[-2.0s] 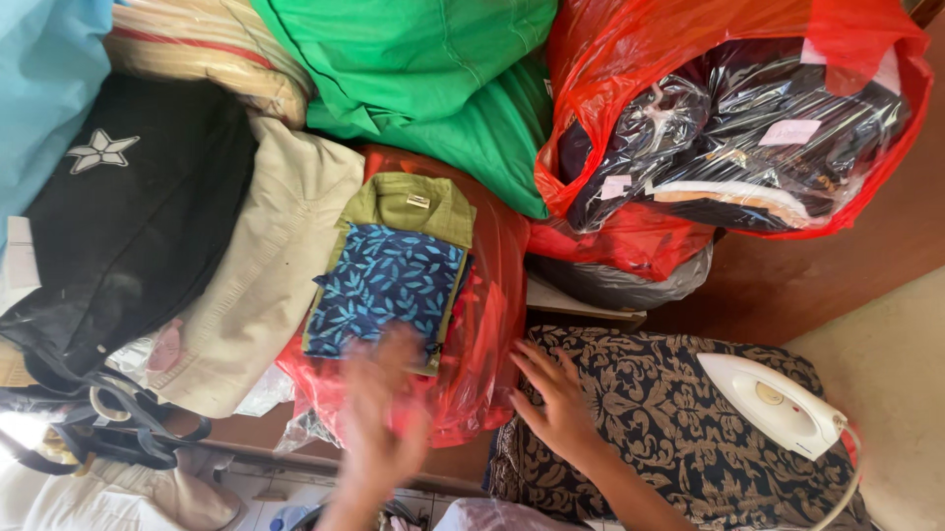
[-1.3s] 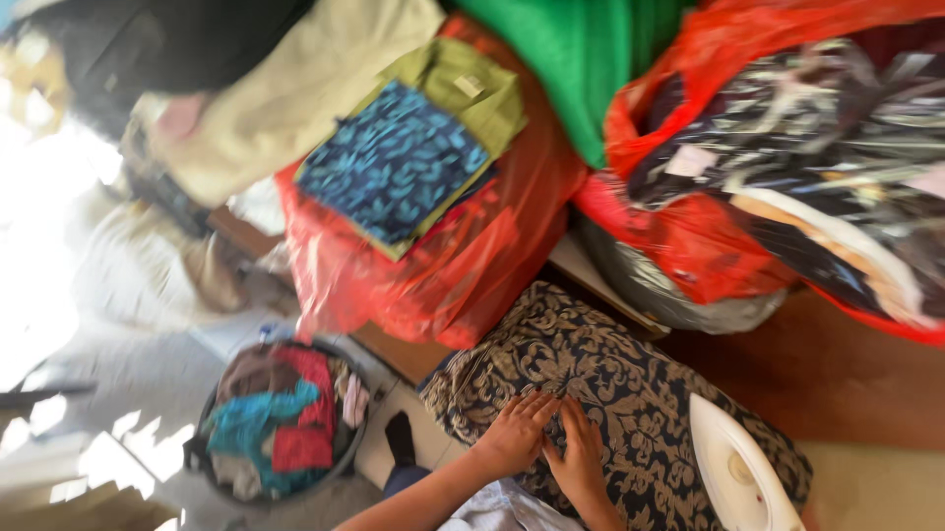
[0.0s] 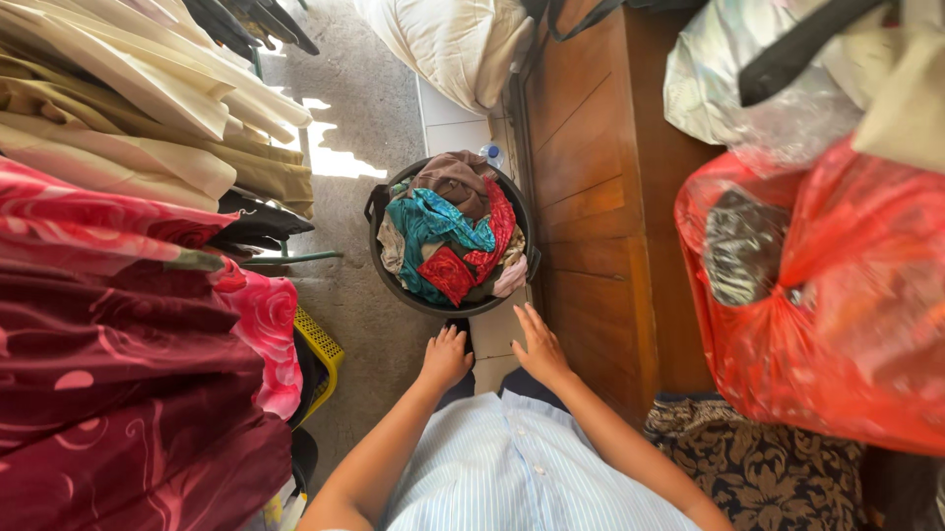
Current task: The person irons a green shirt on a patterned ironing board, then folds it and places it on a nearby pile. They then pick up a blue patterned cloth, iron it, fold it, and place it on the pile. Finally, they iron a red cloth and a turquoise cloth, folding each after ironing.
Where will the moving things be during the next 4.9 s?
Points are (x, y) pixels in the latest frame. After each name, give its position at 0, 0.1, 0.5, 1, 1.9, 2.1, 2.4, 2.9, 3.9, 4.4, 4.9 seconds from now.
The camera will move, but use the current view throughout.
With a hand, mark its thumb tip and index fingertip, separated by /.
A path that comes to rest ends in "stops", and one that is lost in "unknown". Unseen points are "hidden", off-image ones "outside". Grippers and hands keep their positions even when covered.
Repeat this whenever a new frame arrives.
turquoise leaf-patterned cloth: (455, 221) (455, 221) (455, 221) (430, 210) (477, 343) (500, 301) (567, 254) (807, 508) outside outside outside
long red patterned cloth: (499, 224) (499, 224) (499, 224) (482, 211) (476, 368) (488, 331) (522, 287) (632, 441) (747, 454) stops
left hand: (469, 355)/(462, 331) (466, 355)/(458, 342) (456, 341)/(450, 333) (453, 309)/(448, 303) (467, 365)/(469, 358) (471, 329)/(474, 325) (509, 278)/(515, 286) (620, 450)/(625, 449) outside (734, 490)/(756, 483) (640, 518)/(662, 514)
right hand: (514, 344)/(519, 308) (511, 337)/(517, 301) (470, 289)/(480, 259) (466, 250)/(466, 244) (498, 347)/(499, 348) (524, 308)/(525, 308) (589, 267)/(590, 264) outside/(895, 525) outside outside outside

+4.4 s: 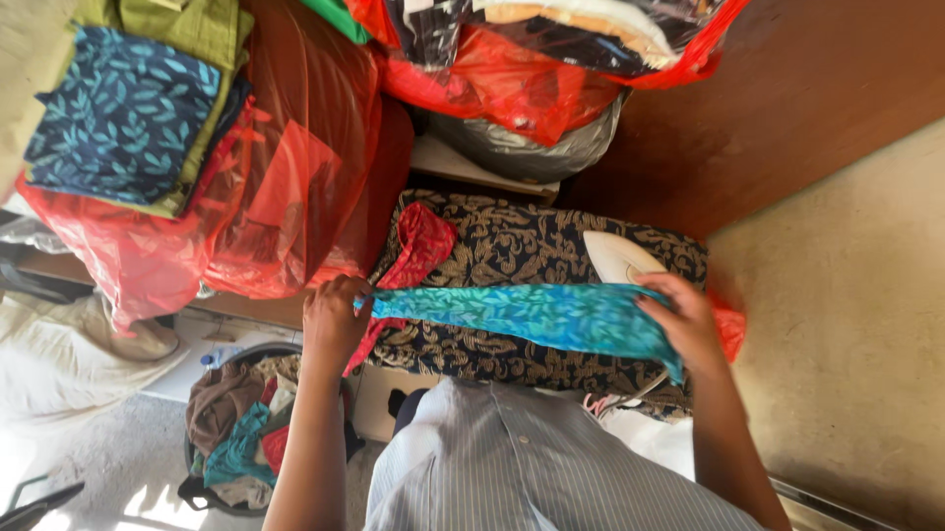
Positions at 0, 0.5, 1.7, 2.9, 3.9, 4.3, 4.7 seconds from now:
turquoise leaf-patterned cloth: (532, 313) (491, 312) (468, 318) (495, 313) (487, 311) (512, 306) (524, 331)
white electric iron: (623, 263) (623, 263) (485, 278) (585, 290) (653, 278) stops
left hand: (371, 304)/(365, 286) (458, 354)/(457, 334) (435, 313)/(426, 283) (433, 311)/(426, 281) (444, 355)/(445, 333) (476, 334)/(473, 327) (476, 349)/(474, 334)
right hand: (639, 301)/(638, 282) (549, 337)/(543, 325) (481, 283)/(487, 257) (578, 289)/(594, 273) (614, 330)/(620, 319) (514, 360)/(514, 330) (529, 344)/(527, 338)

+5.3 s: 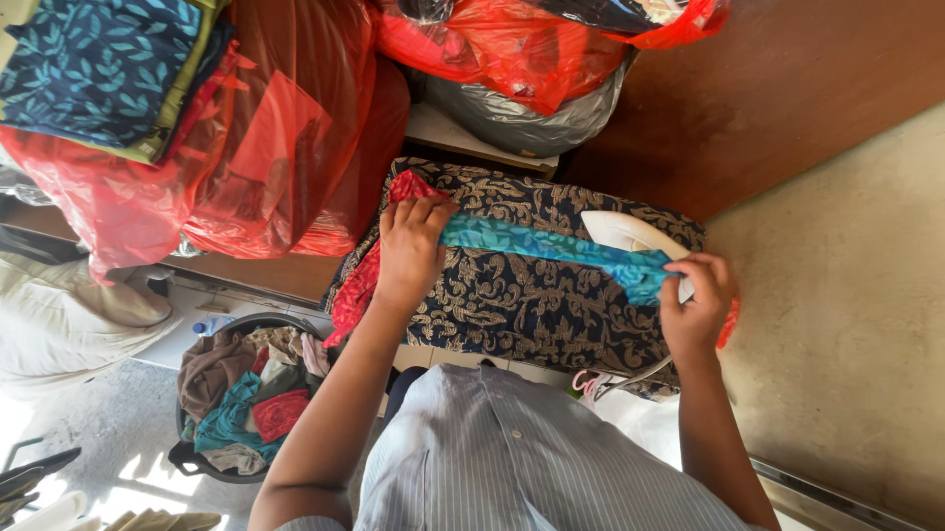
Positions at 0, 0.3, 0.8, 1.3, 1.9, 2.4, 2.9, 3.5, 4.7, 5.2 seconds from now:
turquoise leaf-patterned cloth: (554, 248) (527, 281) (519, 300) (513, 279) (509, 268) (499, 309) (512, 303) (512, 303) (501, 293) (514, 301)
white electric iron: (638, 240) (638, 240) (634, 261) (478, 306) (470, 296) (469, 262) (450, 251) (446, 261) (628, 302) (666, 248)
left hand: (439, 238)/(452, 208) (427, 295)/(445, 265) (414, 316)/(420, 311) (421, 305)/(417, 285) (402, 291)/(400, 268) (406, 296)/(404, 271) (382, 273)/(385, 250) (389, 271)/(391, 244) (436, 277)/(428, 241) (447, 283)/(437, 252)
right hand: (673, 276)/(668, 269) (615, 339)/(609, 329) (640, 255)/(655, 234) (490, 311)/(492, 287) (482, 300)/(470, 271) (476, 265)/(485, 248) (461, 260)/(470, 241) (448, 269)/(460, 254) (632, 298)/(653, 292) (663, 237)/(687, 212)

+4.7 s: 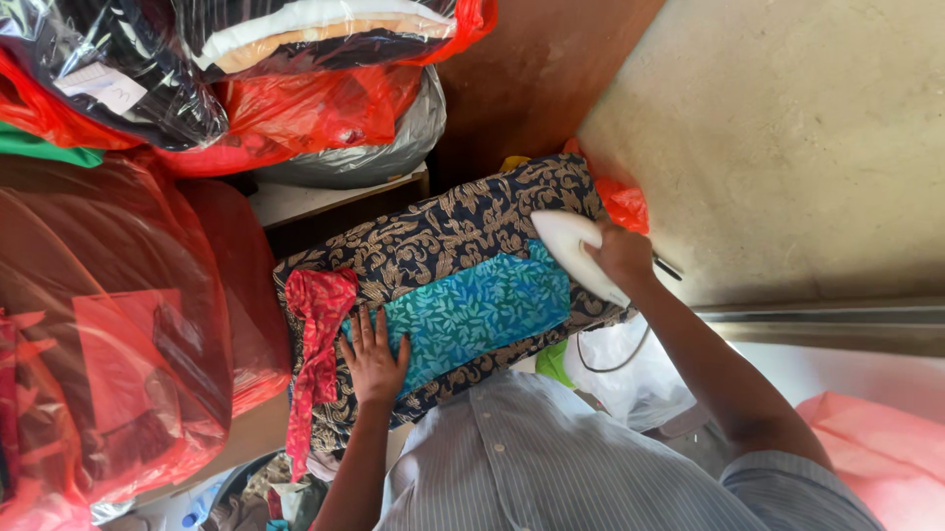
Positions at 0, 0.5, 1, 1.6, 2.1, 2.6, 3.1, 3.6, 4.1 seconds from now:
turquoise leaf-patterned cloth: (470, 310) (485, 309) (481, 306) (492, 297) (446, 315) (441, 326) (538, 288) (549, 214) (498, 275)
white electric iron: (583, 255) (587, 193) (597, 191) stops
left hand: (403, 337)/(375, 309) (417, 336)/(390, 313) (427, 361)/(401, 344) (474, 350)/(459, 329) (466, 357)/(470, 346) (511, 316)/(496, 311) (518, 302)/(511, 298) (507, 151)/(502, 170) (420, 330)/(415, 329)
right hand: (584, 249)/(598, 233) (580, 186)/(587, 153) (586, 252)/(591, 244) (636, 224)/(643, 216) (519, 267)/(510, 259) (500, 304)/(503, 305) (589, 263)/(586, 259) (642, 163)/(638, 154) (509, 366)/(506, 360)

